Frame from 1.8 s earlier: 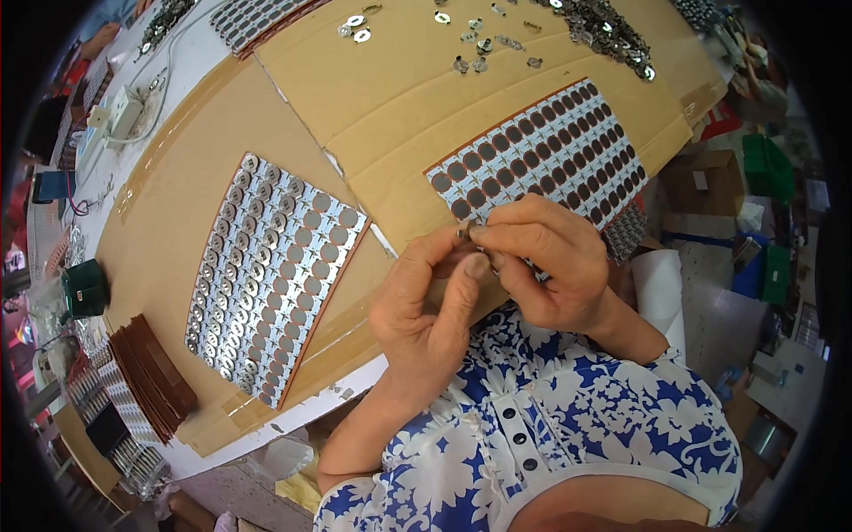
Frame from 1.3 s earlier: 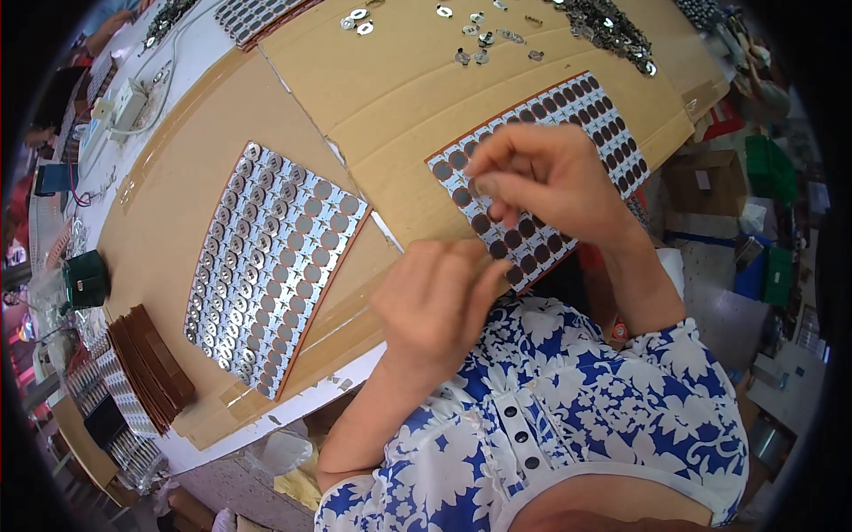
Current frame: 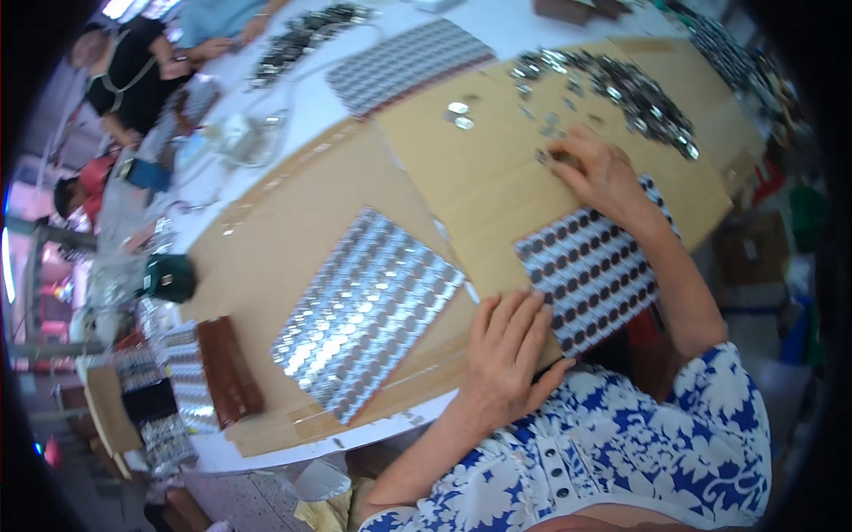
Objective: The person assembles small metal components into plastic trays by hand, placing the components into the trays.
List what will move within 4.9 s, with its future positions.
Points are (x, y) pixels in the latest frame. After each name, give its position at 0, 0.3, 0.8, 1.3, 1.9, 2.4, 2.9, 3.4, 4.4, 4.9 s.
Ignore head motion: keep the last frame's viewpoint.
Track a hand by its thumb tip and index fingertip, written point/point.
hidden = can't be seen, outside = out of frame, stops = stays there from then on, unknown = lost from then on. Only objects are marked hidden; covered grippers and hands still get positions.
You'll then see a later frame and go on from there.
printed tray sheet with rows of metal discs: (365, 313) (365, 313) (375, 307) (371, 337) (358, 333) (198, 144) hidden hidden hidden hidden
small metal disc component: (543, 157) (568, 163) (521, 250) (519, 253) (529, 232) (533, 253) stops
left hand: (560, 358)/(545, 309) (399, 352)/(363, 331) (339, 335)/(289, 284) (316, 334)/(324, 332) (298, 315)/(314, 316) (171, 178)/(172, 176) (183, 98)/(184, 106) (213, 122)/(231, 106) (573, 372)/(585, 330) (572, 369)/(584, 324)
right hand: (561, 161)/(558, 149) (571, 172)/(567, 166) (545, 256)/(541, 246) (546, 254)/(538, 246) (561, 236)/(554, 226) (556, 256)/(550, 252) (567, 248)/(560, 233) (552, 247)/(548, 240) (559, 248)/(553, 242) (564, 171)/(564, 168)

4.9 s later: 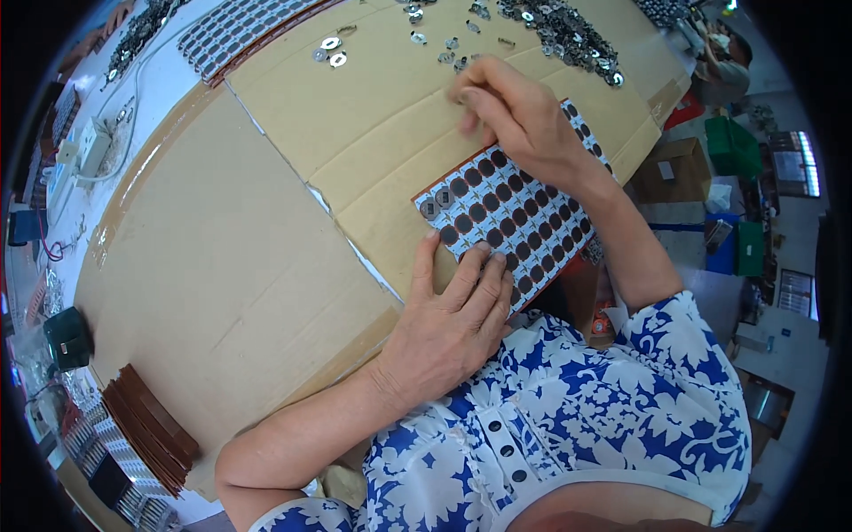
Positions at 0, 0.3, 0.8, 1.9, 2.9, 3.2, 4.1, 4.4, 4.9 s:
small metal disc component: hidden (478, 169) (464, 190) stops
right hand: (462, 101)/(461, 97) (486, 164)/(467, 152) (464, 180)/(438, 156) (495, 123)/(495, 120) (479, 169)/(482, 167) (481, 169)/(482, 164) (482, 179)/(478, 169) (482, 178)/(481, 169) (490, 113)/(491, 110)

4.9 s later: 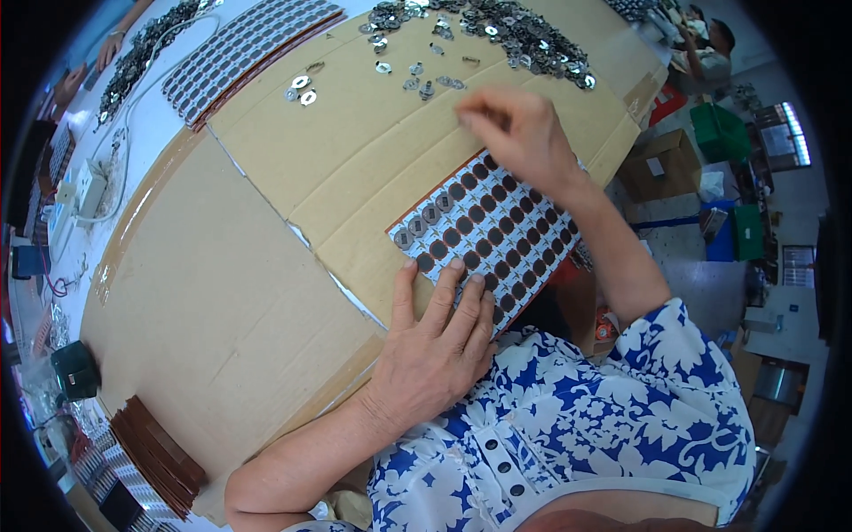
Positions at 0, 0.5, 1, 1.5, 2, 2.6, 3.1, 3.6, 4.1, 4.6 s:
small metal disc component: hidden (452, 127) (446, 148) (435, 264) (475, 202) (464, 191) stops
small metal disc component: hidden hidden hidden hidden hidden hidden hidden (458, 267) (455, 297) (474, 179)
left hand: (488, 348)/(485, 299) (489, 353)/(489, 301) (440, 302)/(425, 255) (429, 281)/(429, 278) (473, 336)/(480, 323) (457, 318)/(451, 310) (447, 313)/(445, 293) (447, 301)/(454, 274) (457, 322)/(455, 312) (488, 351)/(492, 297)
right hand: (466, 133)/(467, 130) (490, 99)/(479, 91) (459, 136)/(460, 133) (445, 257)/(438, 245) (485, 202)/(472, 194) (471, 188)/(468, 182) (496, 195)/(486, 167) (474, 259)/(460, 249) (472, 291)/(460, 278) (488, 176)/(482, 169)

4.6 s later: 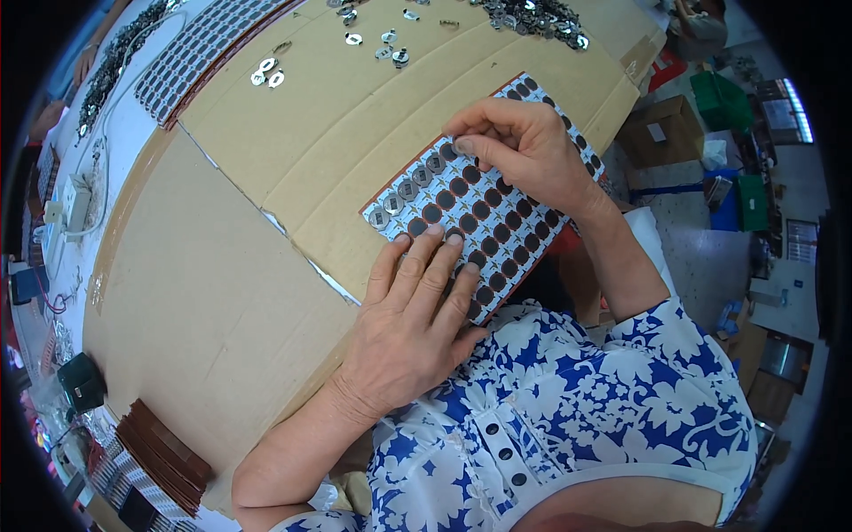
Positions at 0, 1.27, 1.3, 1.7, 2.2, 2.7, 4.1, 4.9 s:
small metal disc component: hidden (440, 25) (440, 26) (464, 97) (460, 140) (455, 143) stops
small metal disc component: hidden hidden hidden hidden hidden hidden (417, 248) (448, 179)
left hand: (477, 330)/(477, 274) (465, 330)/(462, 269) (465, 330)/(461, 269) (467, 334)/(461, 272) (465, 334)/(462, 273) (467, 334)/(462, 274) (410, 268)/(410, 265) (408, 280)/(397, 284)
right hand: (464, 144)/(458, 137) (451, 20)/(446, 10) (449, 22)/(445, 14) (471, 96)/(464, 91) (467, 141)/(462, 129) (460, 140)/(462, 134) (427, 255)/(413, 233) (480, 206)/(478, 192)

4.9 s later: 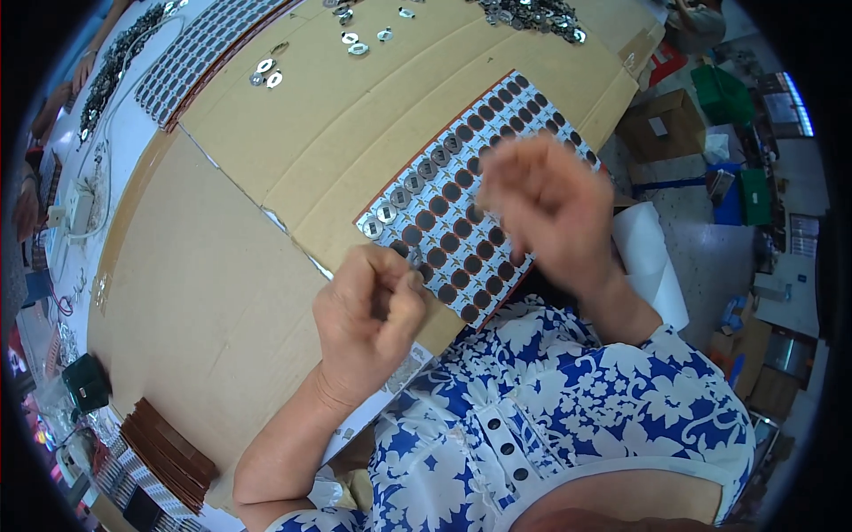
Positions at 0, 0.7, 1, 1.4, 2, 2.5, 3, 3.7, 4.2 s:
small metal disc component: (448, 173) (469, 133) (469, 137) (470, 134) (493, 122) (482, 117) (472, 137) stops
small metal disc component: (414, 258) hidden hidden hidden hidden hidden hidden (434, 266) (434, 268)
left hand: (410, 275)/(400, 279) (441, 309)/(445, 291) (440, 305)/(444, 289) (430, 301)/(436, 284) (433, 303)/(440, 288) (440, 306)/(443, 290) (444, 312)/(442, 296) (431, 296)/(426, 284) (429, 291)/(429, 281)
right hand: (482, 201)/(480, 188) (472, 136)/(472, 127) (473, 137)/(474, 131) (466, 137)/(461, 119) (491, 120)/(487, 112) (480, 120)/(471, 117) (471, 138)/(464, 130) (475, 173)/(466, 164) (449, 247)/(434, 233)

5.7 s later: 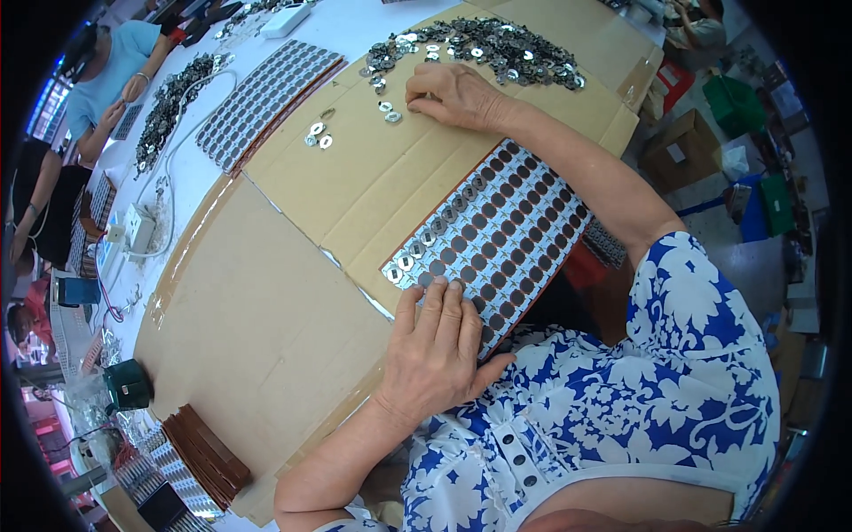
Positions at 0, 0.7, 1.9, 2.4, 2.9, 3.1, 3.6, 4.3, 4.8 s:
printed tray sheet with dark circles: (489, 241) (489, 241) (489, 241) (489, 241) (489, 241) (489, 241) (489, 241) (489, 241) (456, 263)
small metal disc component: (410, 105) (484, 167) stops
small metal disc component: hidden hidden hidden (395, 119) (508, 145) (502, 158) (495, 163) (493, 171) (449, 174)
left hand: (503, 354)/(463, 305) (492, 348)/(459, 304) (492, 351)/(464, 283) (495, 352)/(472, 285) (492, 353)/(461, 286) (485, 353)/(457, 289) (490, 352)/(460, 282) (487, 352)/(460, 286) (431, 360)/(397, 314)
right hand: (415, 103)/(417, 94) (486, 163)/(480, 159) (488, 174)/(488, 169) (402, 118)/(398, 111) (509, 139)/(502, 136) (511, 155)/(507, 152) (503, 163)/(495, 158) (500, 174)/(497, 172) (426, 132)/(423, 132)

